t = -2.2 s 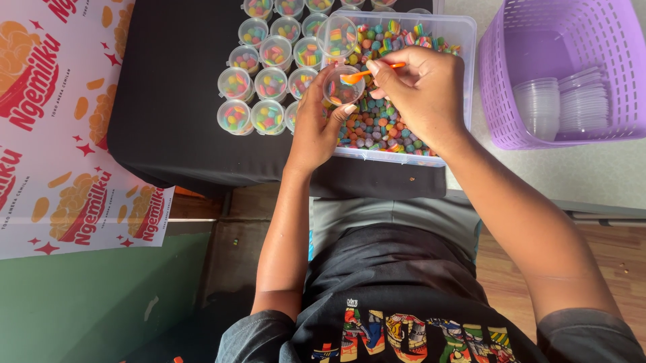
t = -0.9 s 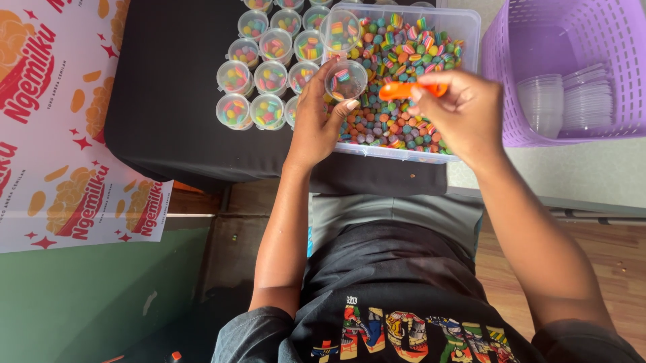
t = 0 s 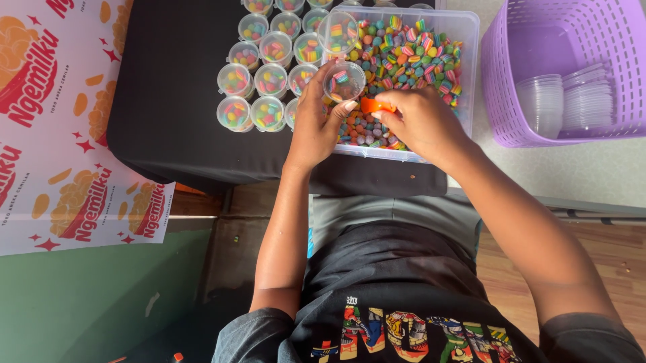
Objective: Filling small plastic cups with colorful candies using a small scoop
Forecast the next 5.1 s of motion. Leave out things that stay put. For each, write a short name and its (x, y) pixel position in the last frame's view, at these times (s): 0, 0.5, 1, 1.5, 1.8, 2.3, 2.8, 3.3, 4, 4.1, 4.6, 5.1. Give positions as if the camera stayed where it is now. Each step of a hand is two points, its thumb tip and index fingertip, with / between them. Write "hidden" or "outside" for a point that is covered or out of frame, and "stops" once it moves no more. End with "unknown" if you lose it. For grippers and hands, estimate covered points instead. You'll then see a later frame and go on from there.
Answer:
small orange plastic scoop: (380, 106) (381, 96) (383, 97) (420, 73) (393, 76) (371, 73) (376, 87) (381, 83) (372, 93) (368, 96) (361, 88) (359, 90)
right hand: (381, 115)/(378, 97) (384, 97)/(382, 88) (388, 96)/(387, 87) (434, 73)/(432, 59) (402, 79)/(400, 63) (387, 74)/(374, 65) (419, 97)/(386, 102) (430, 84)/(388, 90) (403, 91)/(384, 96) (403, 91)/(379, 97) (390, 90)/(376, 93) (381, 89)/(370, 90)

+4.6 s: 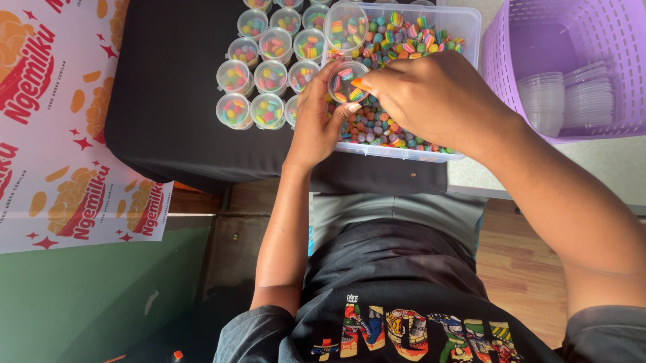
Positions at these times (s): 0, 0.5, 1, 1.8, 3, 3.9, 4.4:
small orange plastic scoop: (360, 84) (359, 86) (401, 74) (428, 108) (452, 110) (403, 117) (411, 109)
right hand: (389, 86)/(375, 89) (381, 84)/(369, 86) (414, 74)/(406, 65) (439, 110)/(434, 99) (468, 107)/(461, 100) (422, 101)/(411, 108) (421, 90)/(415, 100)

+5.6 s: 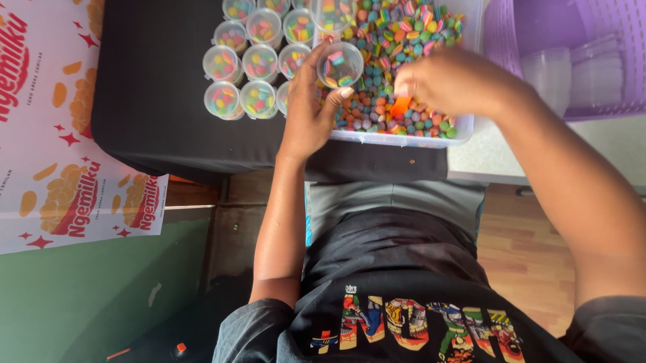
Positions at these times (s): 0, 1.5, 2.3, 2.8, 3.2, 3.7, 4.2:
small orange plastic scoop: (401, 104) (401, 44) (357, 61) (411, 44) (407, 49) (381, 53) (381, 53)
right hand: (414, 86)/(406, 102) (417, 10)/(416, 25) (362, 46)/(361, 53) (427, 29)/(419, 33) (421, 44)/(411, 40) (398, 49)/(387, 43) (397, 45)/(392, 47)

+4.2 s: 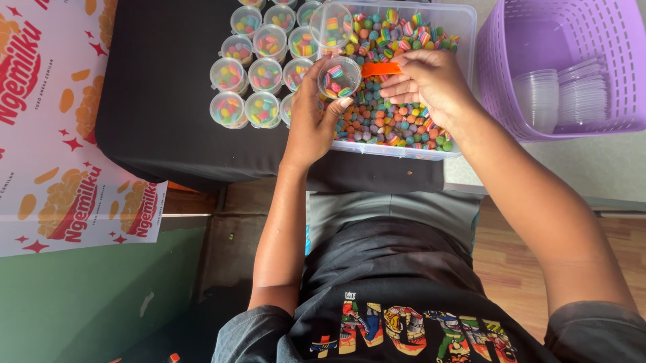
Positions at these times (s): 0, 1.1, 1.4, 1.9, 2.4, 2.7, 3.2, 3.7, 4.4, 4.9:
small orange plastic scoop: (382, 69) (381, 65) (379, 69) (365, 77) (421, 86) (411, 98) (394, 98) (386, 109) (399, 65) (378, 71)
right hand: (397, 61)/(392, 63) (397, 50)/(390, 50) (387, 59)/(381, 58) (370, 77)/(366, 82) (433, 78)/(424, 76) (420, 89)/(412, 92) (403, 86)/(396, 92) (396, 93)/(387, 101) (420, 43)/(409, 52) (394, 61)/(384, 61)

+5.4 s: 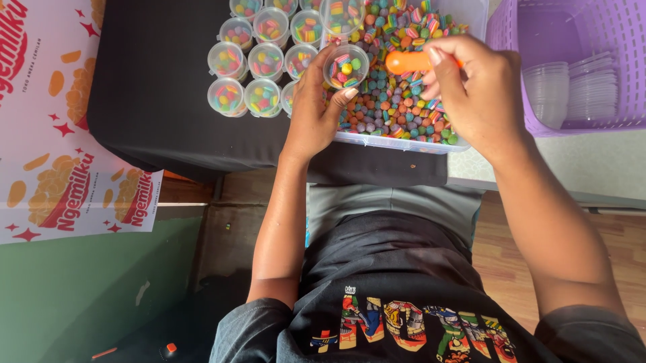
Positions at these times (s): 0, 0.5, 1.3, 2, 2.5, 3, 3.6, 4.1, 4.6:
small clear plastic cup with hinged lid: (346, 67) (346, 68) (347, 67) (347, 69) (347, 69) (348, 70) (374, 95) (408, 109) (398, 111)
small orange plastic scoop: (416, 63) (400, 93) (404, 86) (415, 49) (386, 59) (413, 54) (439, 131) stops
left hand: (352, 87)/(333, 47) (352, 88)/(334, 48) (352, 87)/(333, 48) (353, 89)/(337, 49) (354, 89)/(337, 49) (354, 89)/(337, 50) (383, 124)/(368, 76) (408, 138)/(402, 88) (403, 134)/(396, 87)
right hand: (434, 52)/(423, 55) (419, 92)/(408, 88) (417, 71)/(408, 78) (434, 30)/(421, 36) (402, 56)/(392, 50) (431, 59)/(420, 52) (424, 112)/(432, 78) (438, 126)/(486, 49) (390, 130)/(397, 115)

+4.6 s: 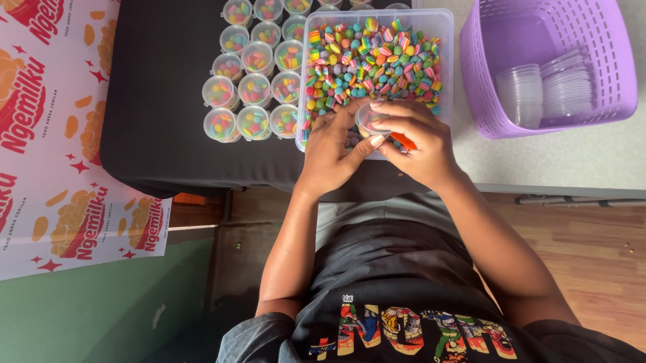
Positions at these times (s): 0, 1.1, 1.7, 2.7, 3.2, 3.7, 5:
small clear plastic cup with hinged lid: (373, 121) (363, 133) (367, 134) (373, 132) (373, 127) (373, 130) (213, 49)
left hand: (380, 142)/(369, 99) (367, 142)/(362, 96) (368, 141)/(362, 102) (373, 145)/(369, 117) (371, 141)/(364, 114) (369, 142)/(363, 119) (230, 52)/(203, 32)
right hand: (370, 139)/(373, 125) (363, 150)/(369, 123) (374, 135)/(377, 127) (372, 139)/(372, 116) (374, 134)/(375, 114) (373, 135)/(372, 116) (370, 138)/(373, 110)

